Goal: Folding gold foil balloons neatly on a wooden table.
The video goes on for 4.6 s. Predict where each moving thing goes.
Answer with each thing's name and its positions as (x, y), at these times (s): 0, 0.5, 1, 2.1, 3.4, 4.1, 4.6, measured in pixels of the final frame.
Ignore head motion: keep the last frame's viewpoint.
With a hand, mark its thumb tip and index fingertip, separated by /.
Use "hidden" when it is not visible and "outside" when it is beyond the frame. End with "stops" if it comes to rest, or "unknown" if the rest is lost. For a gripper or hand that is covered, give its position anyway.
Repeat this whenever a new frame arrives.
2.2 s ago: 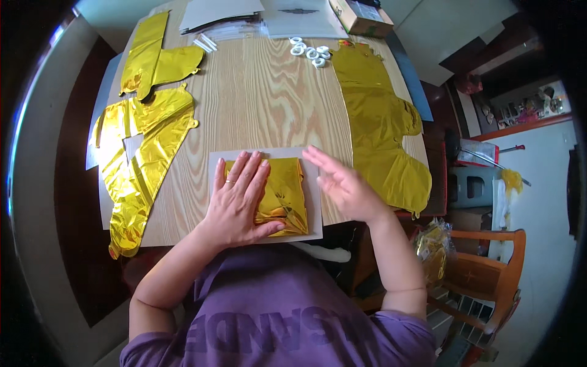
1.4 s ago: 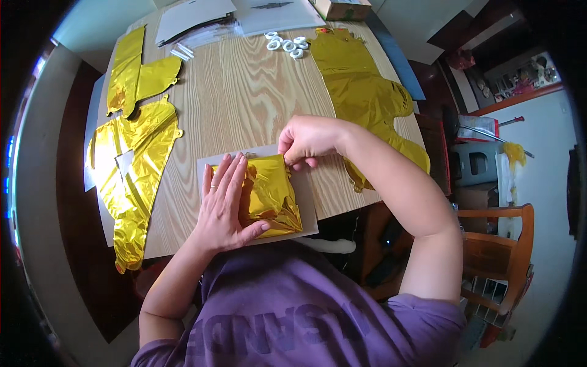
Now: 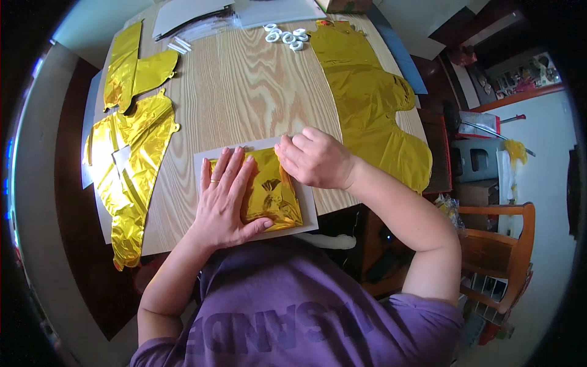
folded gold foil balloon: (262, 189) (258, 189) (259, 190) (261, 192) (252, 191) (258, 164) (255, 147)
right hand: (288, 158)/(290, 152) (302, 208)/(303, 193) (305, 208)/(316, 206) (293, 206)/(293, 198) (292, 200)/(297, 181) (308, 149)/(300, 138) (293, 131)/(289, 112)

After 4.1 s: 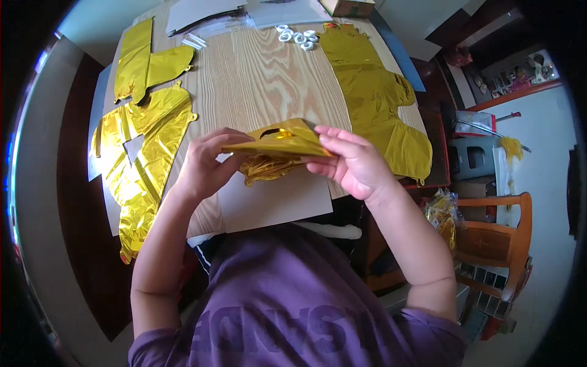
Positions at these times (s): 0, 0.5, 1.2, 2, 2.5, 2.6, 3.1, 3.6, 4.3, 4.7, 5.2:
folded gold foil balloon: (277, 150) (275, 134) (266, 127) (266, 139) (267, 160) (268, 158) (265, 143) (268, 141) (271, 145) (270, 138) (277, 168)
left hand: (243, 155)/(248, 140) (246, 124)/(251, 115) (250, 101)/(253, 95) (249, 102)/(255, 95) (247, 131)/(252, 124) (252, 130)/(256, 123) (255, 126)/(259, 122) (251, 127)/(253, 122) (257, 142)/(258, 135) (254, 126)/(257, 121) (256, 174)/(264, 153)
right hand: (323, 136)/(314, 127) (310, 119)/(307, 102) (320, 182)/(316, 173) (317, 198)/(300, 178) (306, 217)/(295, 214) (308, 209)/(297, 208) (285, 161)/(287, 152) (268, 198)/(265, 177) (267, 186)/(268, 160) (268, 185)/(268, 157) (306, 189)/(315, 191)

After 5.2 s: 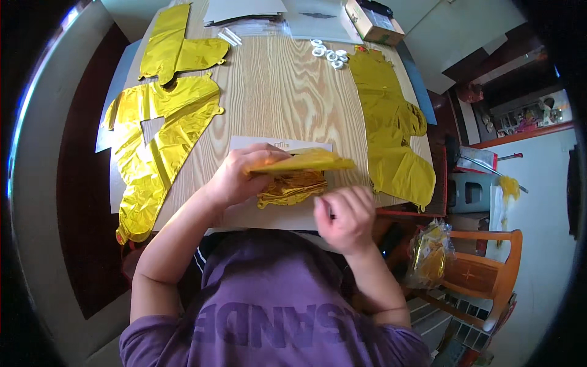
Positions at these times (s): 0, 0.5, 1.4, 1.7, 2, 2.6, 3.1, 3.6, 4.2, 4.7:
folded gold foil balloon: (295, 174) (294, 184) (279, 193) (285, 196) (288, 196) (284, 195) (287, 196) (284, 196) (289, 182) (292, 171)
white backing card: (280, 207) (280, 207) (275, 192) (280, 194) (289, 194) (285, 194) (285, 194) (284, 194) (288, 181) (291, 172)
left hand: (274, 177)/(286, 158) (269, 210)/(287, 191) (265, 253)/(263, 160) (283, 225)/(272, 166) (278, 228)/(264, 165) (284, 235)/(267, 170) (284, 239)/(274, 170) (275, 245)/(268, 170) (254, 193)/(256, 135) (263, 150)/(264, 141)
right hand: (320, 198)/(329, 202) (342, 186)/(338, 171) (293, 194)/(302, 150) (295, 198)/(303, 152) (321, 189)/(328, 146) (292, 202)/(301, 156) (297, 200)/(306, 154) unknown

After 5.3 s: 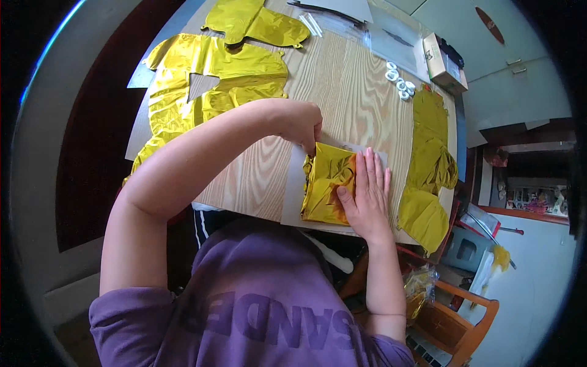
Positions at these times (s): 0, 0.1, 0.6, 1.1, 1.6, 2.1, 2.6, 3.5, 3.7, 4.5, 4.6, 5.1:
left hand: (309, 155)/(309, 149) (308, 155)/(308, 148) (310, 152)/(304, 146) (309, 147)/(302, 143) (287, 168)/(308, 157) (288, 180)/(310, 162) (287, 188)/(311, 160) (308, 213)/(329, 162) (300, 215)/(321, 163) (315, 214)/(324, 155) (313, 218)/(324, 154) (334, 206)/(338, 147)

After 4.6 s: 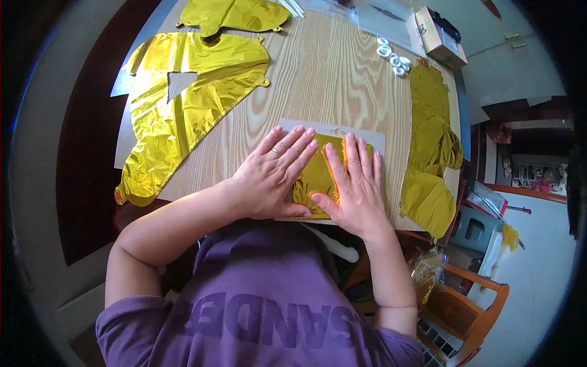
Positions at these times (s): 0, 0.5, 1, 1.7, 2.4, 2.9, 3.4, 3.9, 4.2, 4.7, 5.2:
folded gold foil balloon: (317, 178) (329, 174) (325, 177) (327, 175) (339, 177) (335, 181) (338, 162) (346, 158) (347, 151) (346, 133) (343, 133)
left hand: (308, 210)/(314, 141) (329, 197)/(328, 132) (335, 211)/(318, 141) (330, 200)/(313, 139) (330, 181)/(321, 138) (330, 167)/(322, 138) (347, 140)/(324, 111) (332, 163)/(337, 104) (343, 134)/(346, 126) (340, 116)/(341, 106) (338, 112)/(339, 105)
right hand: (313, 195)/(331, 144) (328, 185)/(352, 137) (330, 179)/(345, 137) (335, 178)/(353, 139) (357, 222)/(353, 202) (363, 210)/(359, 195) (382, 177)/(384, 162) (392, 162)/(397, 145) (389, 160)/(395, 141) (314, 180)/(325, 151) (328, 186)/(336, 161)

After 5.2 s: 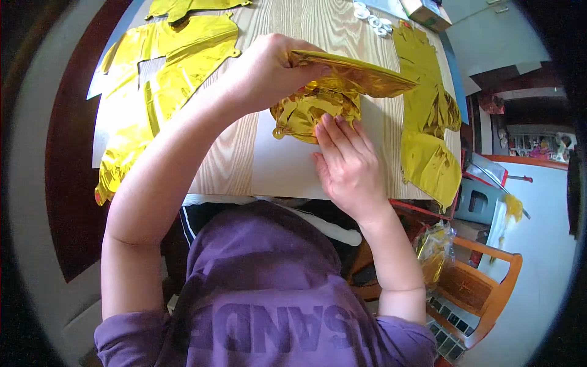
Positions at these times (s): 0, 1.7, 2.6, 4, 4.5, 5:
folded gold foil balloon: (326, 94) (319, 166) (320, 136) (330, 144) (320, 145) (316, 142)
white backing card: (298, 154) (328, 168) (326, 136) (333, 139) stops
left hand: (317, 70)/(318, 65) (273, 120)/(292, 99) (271, 100)/(290, 77) (290, 112)/(289, 85) (284, 120)/(287, 88) (283, 118)/(286, 87)
right hand: (317, 156)/(322, 127) (330, 150)/(344, 111) (332, 122)/(350, 88) (334, 123)/(354, 87) (312, 143)/(314, 103) (311, 141)/(316, 98)

